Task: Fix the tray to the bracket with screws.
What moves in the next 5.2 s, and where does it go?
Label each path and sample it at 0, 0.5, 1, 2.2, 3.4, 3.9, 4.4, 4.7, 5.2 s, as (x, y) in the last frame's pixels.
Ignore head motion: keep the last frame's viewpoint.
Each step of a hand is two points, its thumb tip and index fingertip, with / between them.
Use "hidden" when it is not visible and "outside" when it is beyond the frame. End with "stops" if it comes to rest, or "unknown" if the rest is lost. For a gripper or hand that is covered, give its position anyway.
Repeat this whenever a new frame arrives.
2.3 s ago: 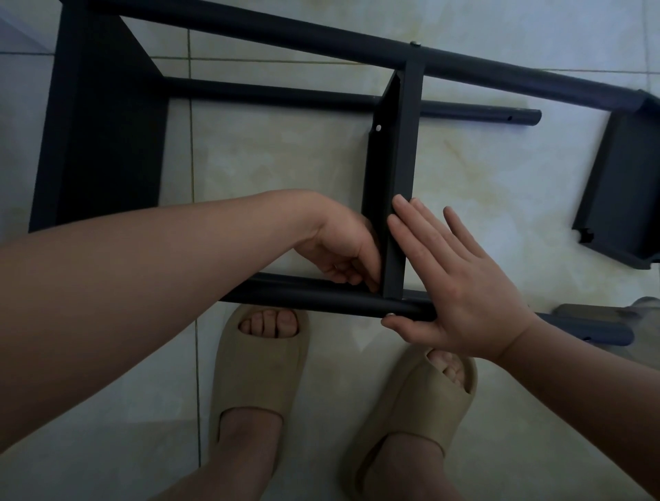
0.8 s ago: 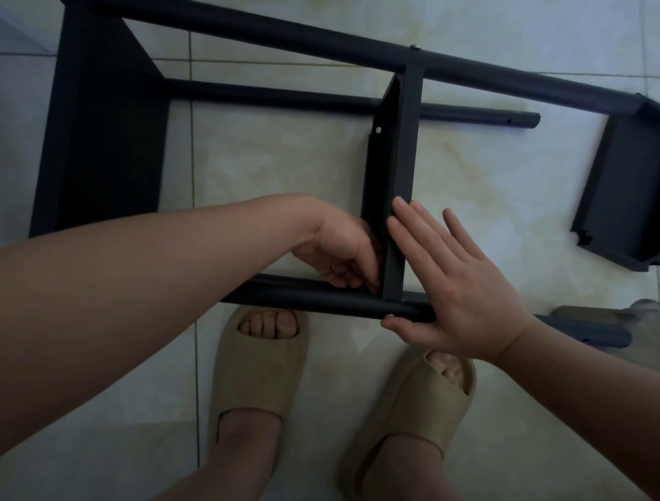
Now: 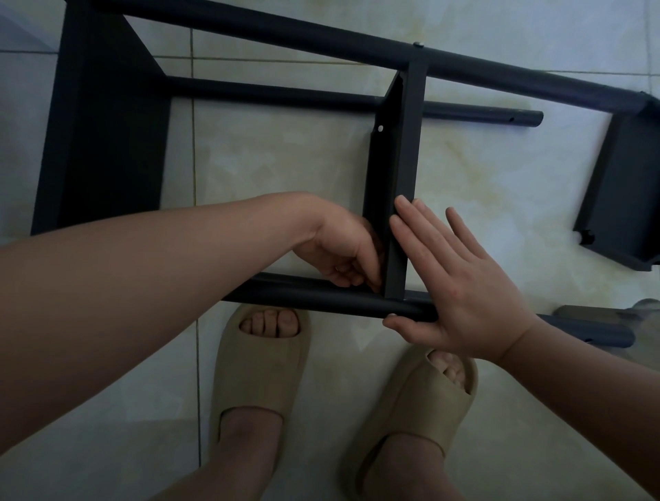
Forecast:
black metal rack frame with trays: (391, 168) (391, 169) (391, 169) (391, 169) (391, 168) (391, 169) (391, 169) (391, 169) (391, 187)
left hand: (373, 287)/(382, 285) (377, 288)/(382, 289) (374, 287)/(385, 284) (377, 288)/(381, 290) (377, 290)/(380, 288) (372, 290)/(379, 285) (378, 290)/(381, 289) (373, 290)/(380, 283) (353, 303)/(345, 308)

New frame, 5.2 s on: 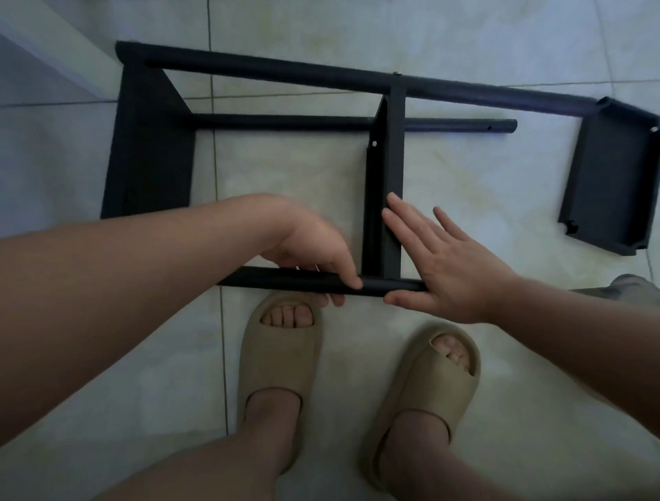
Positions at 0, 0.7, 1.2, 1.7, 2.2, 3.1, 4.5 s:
black metal rack frame with trays: (382, 186) (428, 236) (418, 120) (409, 60) (421, 93) (410, 75) (464, 104)
left hand: (357, 285)/(351, 293) (376, 210)/(384, 208) (342, 30)/outside outside (451, 39)/(405, 81) (442, 44)/(411, 74) outside
right hand: (385, 293)/(389, 207) (482, 265)/(501, 133) (471, 55)/outside outside (487, 143)/(475, 106) (474, 128)/(464, 121) outside

